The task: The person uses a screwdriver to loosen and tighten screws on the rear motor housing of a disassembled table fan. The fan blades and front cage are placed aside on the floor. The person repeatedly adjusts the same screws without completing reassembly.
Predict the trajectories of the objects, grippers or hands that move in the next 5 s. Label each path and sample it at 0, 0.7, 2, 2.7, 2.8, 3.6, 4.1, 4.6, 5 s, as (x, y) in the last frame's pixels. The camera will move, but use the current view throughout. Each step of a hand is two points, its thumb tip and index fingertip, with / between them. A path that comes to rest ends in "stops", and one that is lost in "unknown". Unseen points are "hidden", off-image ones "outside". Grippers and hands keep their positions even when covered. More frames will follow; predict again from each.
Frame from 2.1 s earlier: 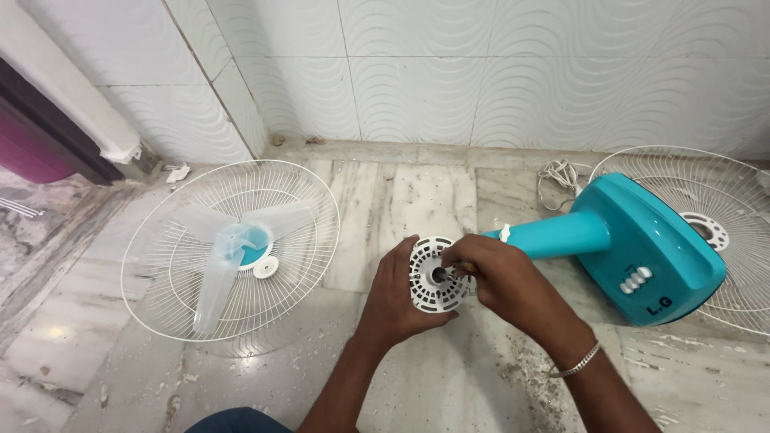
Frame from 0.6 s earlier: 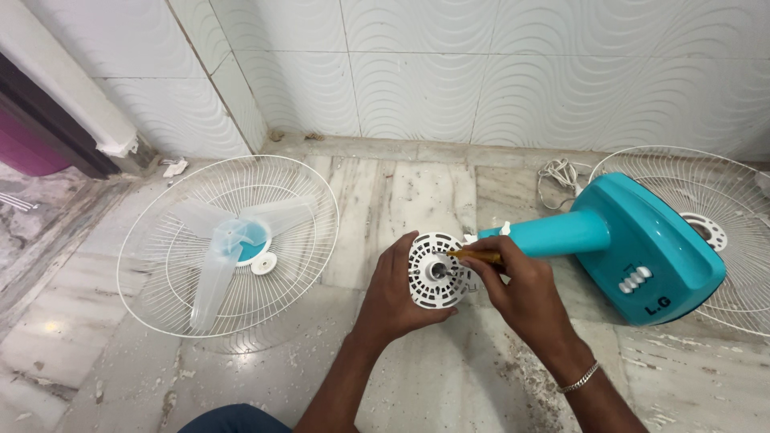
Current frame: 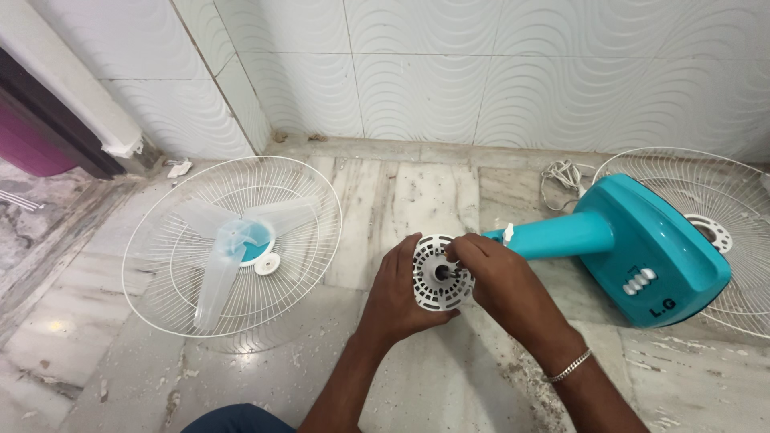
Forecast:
amber-handled screwdriver: (461, 263) (472, 260) (478, 257) (463, 258) (462, 258) (460, 271) (476, 255) stops
right hand: (477, 273)/(456, 258) (494, 271)/(459, 253) (474, 261)/(483, 249) (480, 267)/(469, 256) (488, 270)/(470, 261) (486, 277)/(457, 259) (475, 265)/(479, 244) (472, 260)/(482, 249) (472, 262)/(481, 251)

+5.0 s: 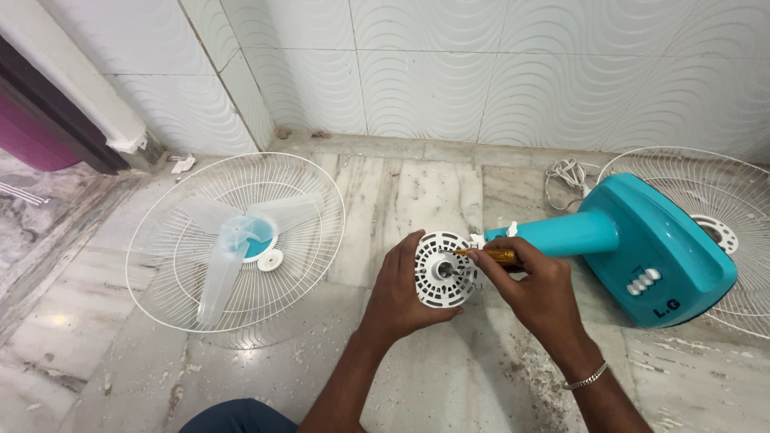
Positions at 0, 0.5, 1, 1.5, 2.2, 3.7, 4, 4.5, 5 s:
amber-handled screwdriver: (486, 254) (468, 255) (459, 267) (489, 257) (485, 258) (478, 254) (461, 253) (496, 249) (496, 249)
right hand: (477, 261)/(487, 250) (473, 264)/(472, 252) (486, 278)/(460, 263) (480, 261)/(491, 251) (475, 264)/(485, 251) (472, 261)/(480, 251) (483, 263)/(468, 252) (498, 261)/(505, 235) (490, 253)/(494, 243)

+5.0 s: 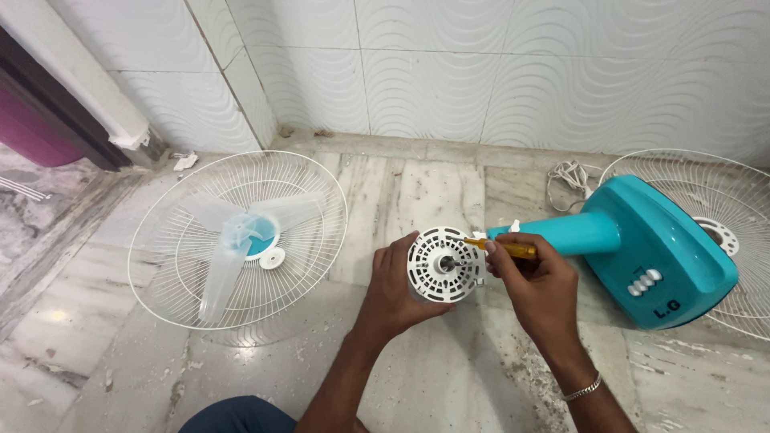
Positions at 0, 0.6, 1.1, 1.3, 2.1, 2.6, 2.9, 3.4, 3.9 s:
amber-handled screwdriver: (498, 247) (490, 250) (490, 252) (484, 250) (461, 260) (504, 248) (496, 252) (494, 252) (474, 254)
right hand: (492, 250)/(497, 240) (485, 254)/(488, 242) (482, 258)/(486, 245) (479, 256)/(483, 246) (486, 279)/(460, 262) (497, 246)/(502, 239) (490, 248)/(492, 245) (485, 251)/(490, 244) (490, 266)/(479, 251)

